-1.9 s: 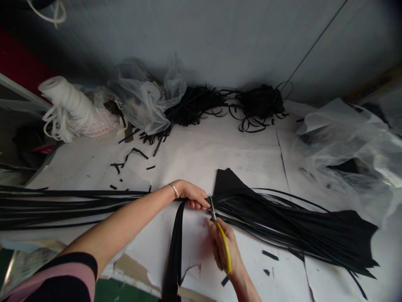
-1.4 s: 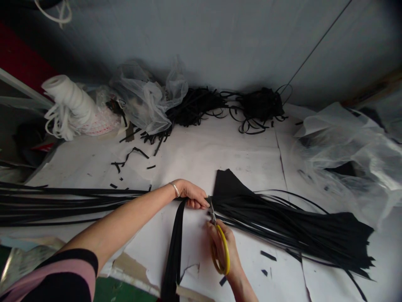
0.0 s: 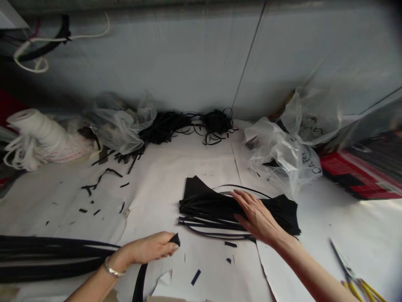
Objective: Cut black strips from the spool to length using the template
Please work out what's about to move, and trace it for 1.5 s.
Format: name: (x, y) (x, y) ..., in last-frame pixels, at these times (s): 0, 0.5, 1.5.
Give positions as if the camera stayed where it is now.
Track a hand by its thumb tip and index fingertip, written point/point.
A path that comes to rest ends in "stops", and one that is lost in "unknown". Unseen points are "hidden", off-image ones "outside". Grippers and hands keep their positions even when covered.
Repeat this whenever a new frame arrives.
bunch of long uncut black strips: (57, 256) (24, 257) (80, 270)
left hand: (179, 250)/(171, 254) (177, 242)/(173, 247) (192, 273)/(192, 268)
right hand: (238, 214)/(230, 195) (184, 225)/(184, 220) (182, 251)/(187, 258)

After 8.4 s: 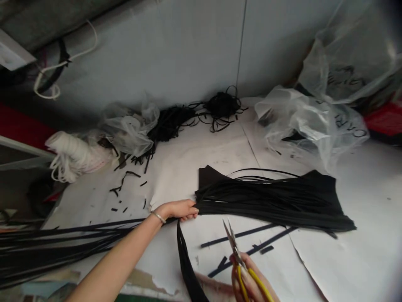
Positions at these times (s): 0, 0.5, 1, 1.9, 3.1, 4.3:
yellow-handled scissors: hidden hidden (197, 237) (188, 234) (190, 230) outside
bunch of long uncut black strips: (75, 242) (71, 239) (72, 234) (61, 240) (66, 236) (121, 229)
left hand: (201, 214)/(196, 217) (198, 217)/(193, 217) (196, 216)/(193, 218) (193, 216)/(189, 218) (192, 213)/(188, 216) (189, 221)/(186, 221)

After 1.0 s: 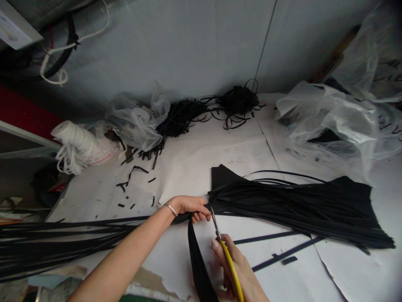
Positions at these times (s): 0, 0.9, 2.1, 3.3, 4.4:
yellow-handled scissors: (224, 248) (216, 246) (213, 239) outside outside
bunch of long uncut black strips: (79, 237) (66, 244) (71, 239) (131, 231) (113, 236)
bundle of cut black strips: (289, 208) (289, 208) (289, 208) (289, 208) (277, 206)
left hand: (212, 220)/(208, 221) (209, 220)/(205, 222) (208, 217)/(203, 219) (204, 225)/(199, 224) (204, 223)/(199, 225)
right hand: (213, 239)/(213, 245) (205, 238)/(209, 242) (206, 231)/(210, 238) outside (270, 190)/(262, 184)

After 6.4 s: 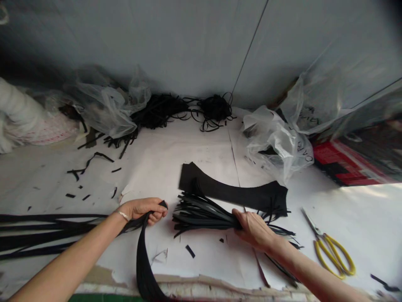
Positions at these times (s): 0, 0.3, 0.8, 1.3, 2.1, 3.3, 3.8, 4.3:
bunch of long uncut black strips: (53, 232) (52, 231) (52, 220) (73, 208) outside (25, 260) outside outside
bundle of cut black strips: (232, 221) (241, 196) (210, 133) (206, 146) (210, 150) stops
left hand: (166, 212)/(162, 215) (165, 213)/(162, 215) (164, 210)/(162, 212) (164, 210)/(162, 212) (166, 213)/(169, 208) (153, 250)/(164, 235) (166, 253)/(176, 240) (146, 262)/(148, 259)
right hand: (240, 229)/(234, 222) (243, 206)/(240, 203) (211, 139)/(209, 136) (206, 155)/(204, 139) (165, 201)/(166, 205) (152, 222)/(152, 227) (174, 223)/(177, 234) (204, 225)/(207, 232)

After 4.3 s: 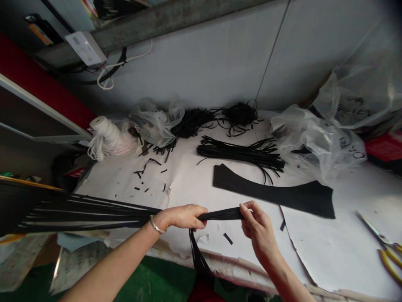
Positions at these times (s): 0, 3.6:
bunch of long uncut black strips: (100, 213) (147, 189)
left hand: (201, 228)/(202, 227) (220, 189)/(213, 195)
right hand: (242, 204)/(245, 214) (329, 211)/(331, 220)

